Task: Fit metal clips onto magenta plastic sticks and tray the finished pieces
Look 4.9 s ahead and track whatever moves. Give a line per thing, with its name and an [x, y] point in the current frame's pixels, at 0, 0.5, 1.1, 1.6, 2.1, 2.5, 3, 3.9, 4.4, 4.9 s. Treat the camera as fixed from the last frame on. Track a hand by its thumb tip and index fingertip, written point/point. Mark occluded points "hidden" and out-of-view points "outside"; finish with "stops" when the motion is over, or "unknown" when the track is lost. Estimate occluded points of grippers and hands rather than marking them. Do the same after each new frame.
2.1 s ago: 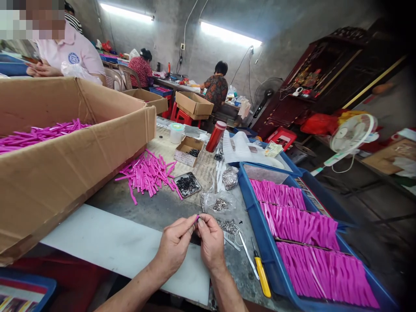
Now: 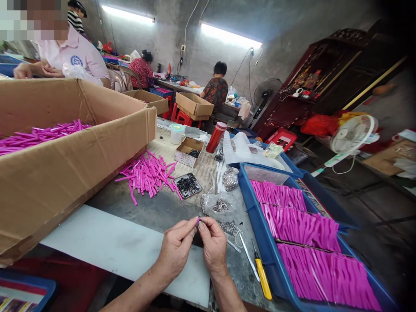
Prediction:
left hand: [195, 230]/[202, 219] [196, 230]/[203, 218] [196, 229]/[203, 219] [196, 229]/[203, 219] [196, 230]/[204, 219] [196, 230]/[204, 221] [197, 231]/[204, 220] [197, 231]/[204, 220] [195, 227]/[202, 217] [194, 221]/[202, 212]

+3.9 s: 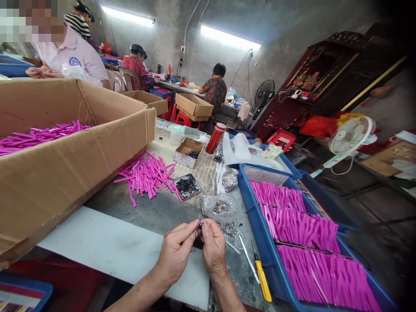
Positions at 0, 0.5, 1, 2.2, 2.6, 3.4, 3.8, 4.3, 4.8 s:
magenta plastic stick: [199, 224] [197, 223] [197, 217] [191, 209] stops
left hand: [197, 233]/[204, 221] [195, 229]/[202, 219] [194, 223]/[202, 214] [190, 216]/[194, 207] stops
right hand: [204, 224]/[199, 231] [201, 222]/[198, 229] [200, 218]/[198, 224] [215, 206]/[212, 208] [220, 201]/[220, 206] [201, 220]/[202, 225] [200, 231]/[199, 236] [200, 229]/[196, 232] [200, 227]/[197, 231]

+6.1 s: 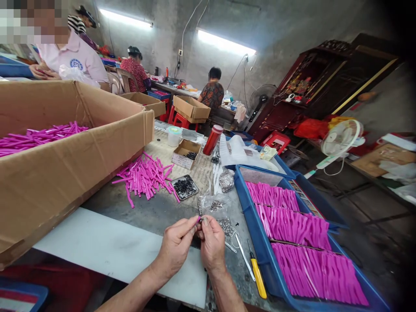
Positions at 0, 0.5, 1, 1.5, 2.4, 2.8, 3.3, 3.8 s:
magenta plastic stick: [198, 220] [199, 220] [198, 221] [199, 221] [199, 222] [199, 223] [198, 226] [191, 224]
small metal clip: [202, 218] [202, 218] [201, 219] [201, 219] [201, 221] [201, 221] [200, 224] [193, 221]
left hand: [196, 227]/[204, 218] [197, 228]/[204, 216] [196, 229]/[202, 217] [197, 230]/[203, 219] [196, 230]/[203, 219] [197, 231]/[203, 220] [195, 237]/[204, 224] [190, 233]/[196, 221]
right hand: [203, 219]/[199, 222] [202, 221]/[198, 225] [202, 220]/[199, 226] [203, 220]/[199, 227] [203, 222]/[199, 228] [201, 222]/[199, 230] [203, 225]/[199, 235] [194, 224]/[191, 226]

